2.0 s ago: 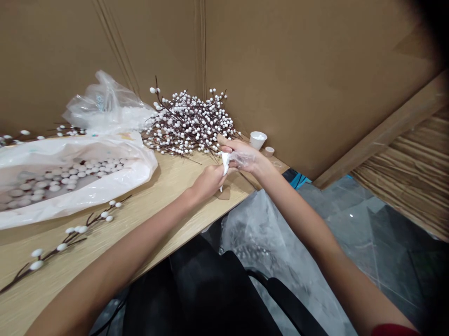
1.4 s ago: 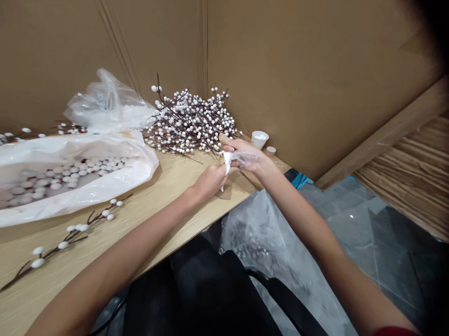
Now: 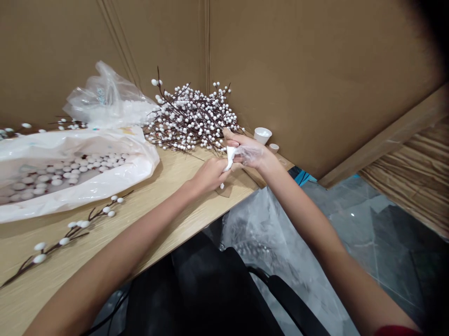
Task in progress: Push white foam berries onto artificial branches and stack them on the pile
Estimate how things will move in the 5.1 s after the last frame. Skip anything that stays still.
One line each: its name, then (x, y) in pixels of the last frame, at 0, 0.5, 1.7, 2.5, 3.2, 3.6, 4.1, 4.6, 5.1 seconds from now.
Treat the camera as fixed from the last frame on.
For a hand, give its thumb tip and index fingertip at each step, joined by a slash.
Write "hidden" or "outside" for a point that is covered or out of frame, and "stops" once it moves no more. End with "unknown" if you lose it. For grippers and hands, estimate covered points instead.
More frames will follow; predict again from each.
small knotted plastic bag of white glue: (231, 155) (235, 156) (234, 157) (235, 155) (230, 164) (229, 162) (231, 152) (240, 157) (198, 140)
left hand: (234, 167)/(230, 174) (239, 174)/(226, 176) (229, 176)/(234, 174) (233, 167)/(235, 166) (232, 156)/(234, 158) (232, 154)/(233, 154) (229, 151)/(234, 147) (237, 158)/(244, 151) (192, 139)/(199, 130)
right hand: (223, 134)/(234, 141) (230, 132)/(239, 145) (235, 139)/(245, 144) (237, 126)/(247, 141) (239, 135)/(238, 148) (249, 130)/(239, 144) (248, 156)/(239, 140) (249, 158)/(239, 150) (232, 141)/(222, 129)

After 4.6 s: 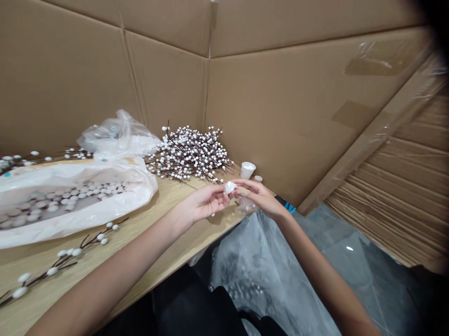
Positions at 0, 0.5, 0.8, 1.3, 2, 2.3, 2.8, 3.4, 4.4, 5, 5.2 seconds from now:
small knotted plastic bag of white glue: (230, 189) (199, 177) outside hidden hidden hidden hidden hidden hidden hidden hidden
left hand: (228, 189)/(234, 184) (194, 176)/(201, 170) outside unknown
right hand: (237, 190)/(230, 182) (224, 177)/(217, 167) (145, 193)/(140, 181) unknown

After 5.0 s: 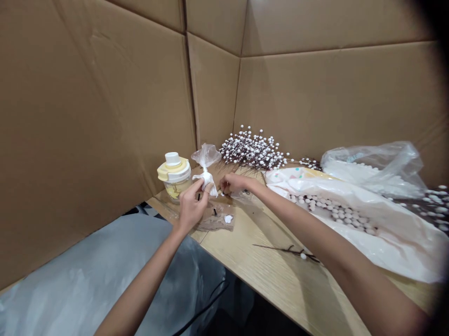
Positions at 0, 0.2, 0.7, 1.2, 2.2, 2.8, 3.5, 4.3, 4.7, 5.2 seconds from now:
small knotted plastic bag of white glue: (208, 180) (206, 180) (201, 169) (206, 168) (208, 167) (210, 165) (209, 166) (209, 169) stops
short dark stick: (221, 191) (223, 189) (224, 189) (224, 190) (230, 187) (235, 192) (233, 209) (236, 213) stops
left hand: (211, 187)/(209, 192) (210, 186)/(209, 189) (208, 172)/(203, 163) (214, 169)/(209, 161) (216, 168)/(210, 160) (218, 167)/(214, 161) (217, 169)/(213, 161) (218, 172)/(213, 164) stops
right hand: (220, 193)/(222, 192) (223, 190)/(224, 190) (228, 190)/(227, 191) (231, 191)/(231, 189) (237, 188)/(239, 186) (241, 193)/(242, 192) (241, 210)/(231, 211) (243, 215)/(233, 215) (241, 213)/(235, 211) (243, 211)/(235, 210)

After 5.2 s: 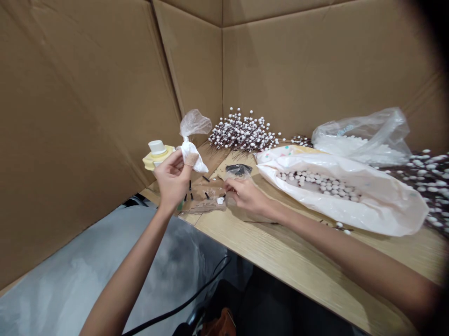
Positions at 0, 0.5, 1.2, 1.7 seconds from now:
short dark stick: (225, 193) (213, 181) (214, 179) (219, 178)
right hand: (232, 193)/(224, 193) (226, 198)/(209, 192) (230, 192)/(215, 183) (231, 195)/(214, 190)

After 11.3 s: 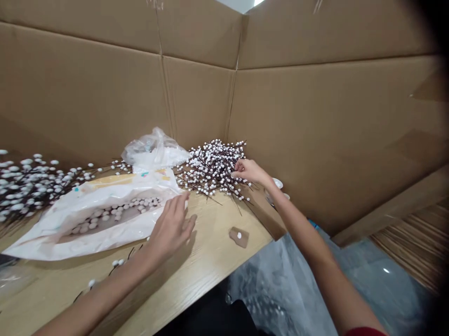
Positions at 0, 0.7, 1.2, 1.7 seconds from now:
left hand: (193, 214)/(192, 194) (206, 135)/(201, 135) (208, 155)/(208, 155) unknown
right hand: (234, 175)/(236, 171) (234, 161)/(231, 164) (223, 177)/(222, 166) (225, 180)/(223, 172)

